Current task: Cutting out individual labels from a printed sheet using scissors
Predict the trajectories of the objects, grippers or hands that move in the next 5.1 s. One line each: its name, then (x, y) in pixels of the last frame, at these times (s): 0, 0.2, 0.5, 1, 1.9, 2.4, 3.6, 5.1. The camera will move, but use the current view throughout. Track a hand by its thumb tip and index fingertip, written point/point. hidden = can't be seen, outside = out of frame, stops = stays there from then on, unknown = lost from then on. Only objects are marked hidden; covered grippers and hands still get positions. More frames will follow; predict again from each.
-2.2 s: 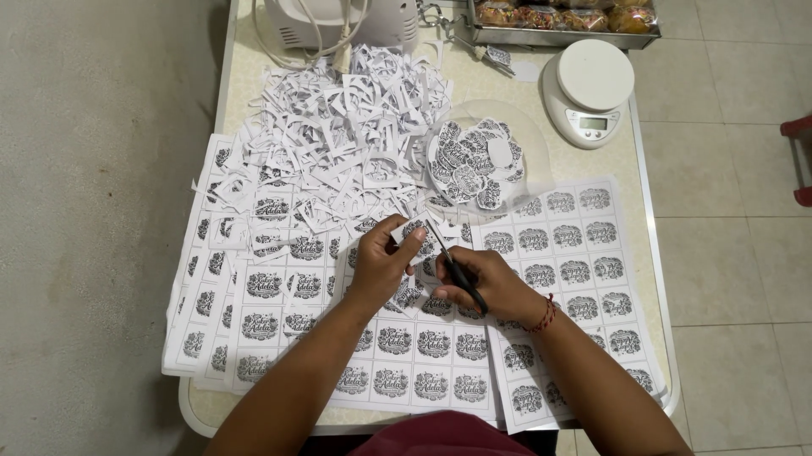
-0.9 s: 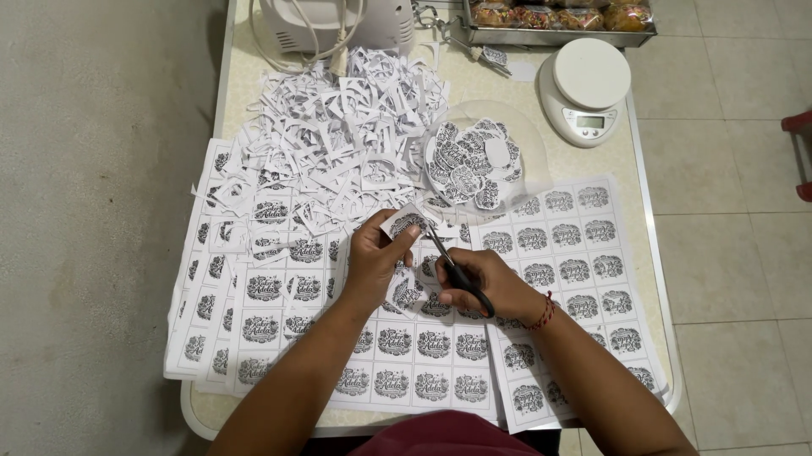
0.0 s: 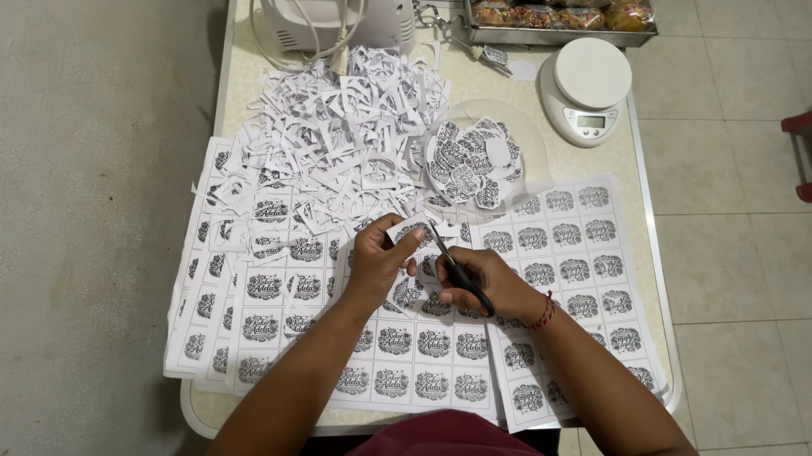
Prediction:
black and orange scissors: (454, 269) (454, 269) (453, 268) (453, 264) (475, 243) (459, 261) (455, 266) (457, 260)
small printed paper label: (410, 233) (409, 232) (408, 231) (415, 235) (413, 226) (412, 222) (417, 227) (430, 238)
left hand: (423, 230)/(419, 236) (423, 229)/(419, 235) (422, 228)/(417, 234) (424, 231)/(421, 237) (415, 232)/(409, 225) (419, 232)/(407, 215) (427, 235)/(408, 213) (426, 235)/(427, 241)
right hand: (439, 296)/(441, 283) (439, 296)/(442, 285) (436, 291)/(442, 284) (436, 290)/(441, 281) (453, 260)/(451, 245) (439, 291)/(432, 264) (439, 294)/(438, 279) (441, 289)/(443, 273)

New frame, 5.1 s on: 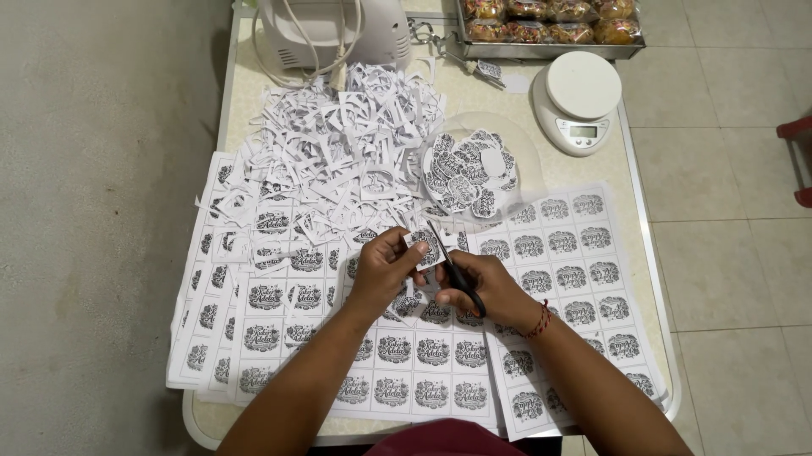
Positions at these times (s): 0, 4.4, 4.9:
black and orange scissors: (452, 269) (465, 261) (463, 256)
small printed paper label: (425, 247) (426, 235) (423, 229)
right hand: (436, 298)/(438, 282) (451, 278)/(433, 255) (448, 273)/(431, 249)

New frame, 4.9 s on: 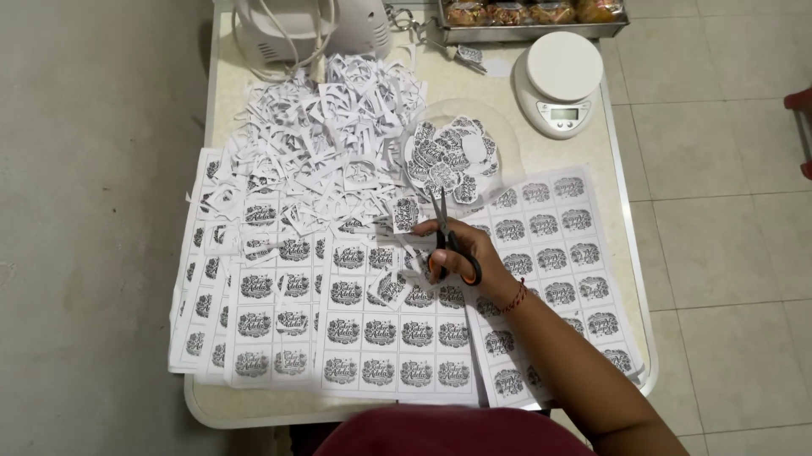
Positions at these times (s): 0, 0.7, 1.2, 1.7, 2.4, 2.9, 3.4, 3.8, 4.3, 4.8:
black and orange scissors: (447, 238) (447, 240) (452, 247) (453, 244) (439, 254) stops
small printed paper label: (406, 213) (404, 213) (408, 229) (401, 224) (406, 226) (405, 226) (406, 226) (408, 229) stops
right hand: (432, 255)/(416, 232) (432, 254)/(416, 232) (435, 264)/(425, 241) (429, 264)/(422, 243) (422, 279)/(422, 264) stops

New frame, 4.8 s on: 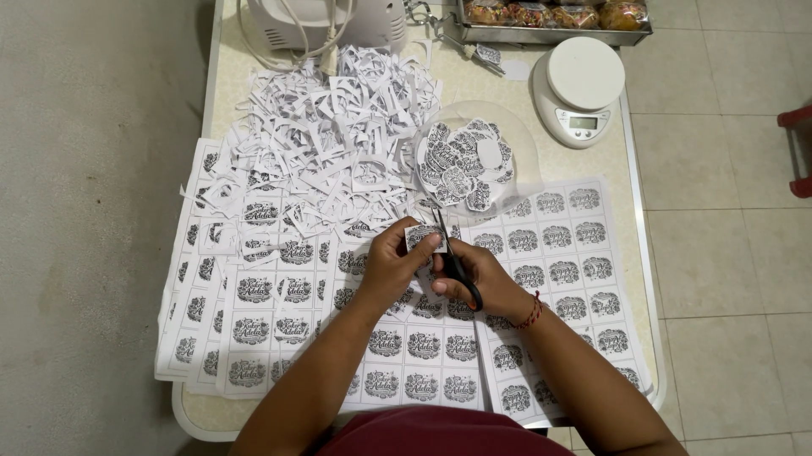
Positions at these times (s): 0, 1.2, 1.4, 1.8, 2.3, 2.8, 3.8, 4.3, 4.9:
small printed paper label: (422, 238) (413, 225) (413, 224) (413, 223) (411, 219) (412, 219) (415, 225) (418, 234) (425, 243)
left hand: (439, 237)/(434, 250) (424, 229)/(421, 233) (422, 228)/(419, 229) (421, 226)/(418, 227) (420, 220)/(419, 220) (417, 218)/(418, 213) (422, 219)/(425, 230) (424, 227)/(424, 241) (436, 233)/(431, 249)

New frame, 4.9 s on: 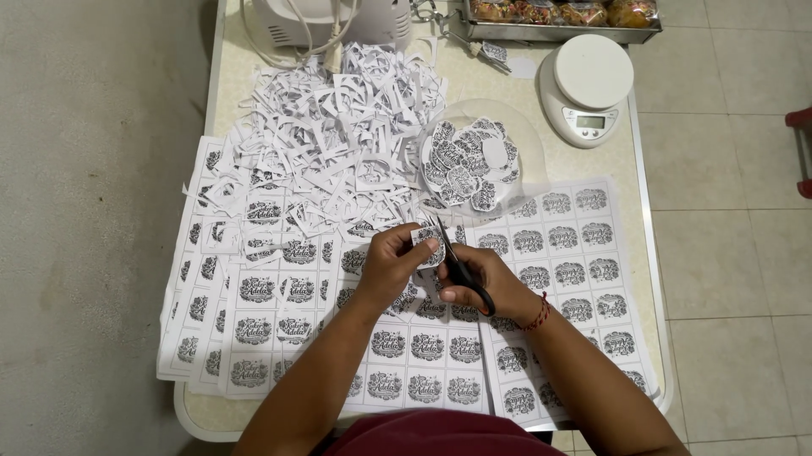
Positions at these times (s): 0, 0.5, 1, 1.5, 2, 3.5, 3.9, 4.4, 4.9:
small printed paper label: (428, 246) (429, 245) (425, 245) (426, 242) (424, 235) (412, 222) (411, 221) (415, 225) (417, 229)
left hand: (439, 236)/(434, 252) (439, 240)/(434, 255) (435, 234)/(433, 246) (437, 232)/(435, 244) (427, 233)/(428, 235) (417, 220)/(416, 225) (414, 219)/(416, 221) (420, 225)/(419, 229) (427, 229)/(424, 231)

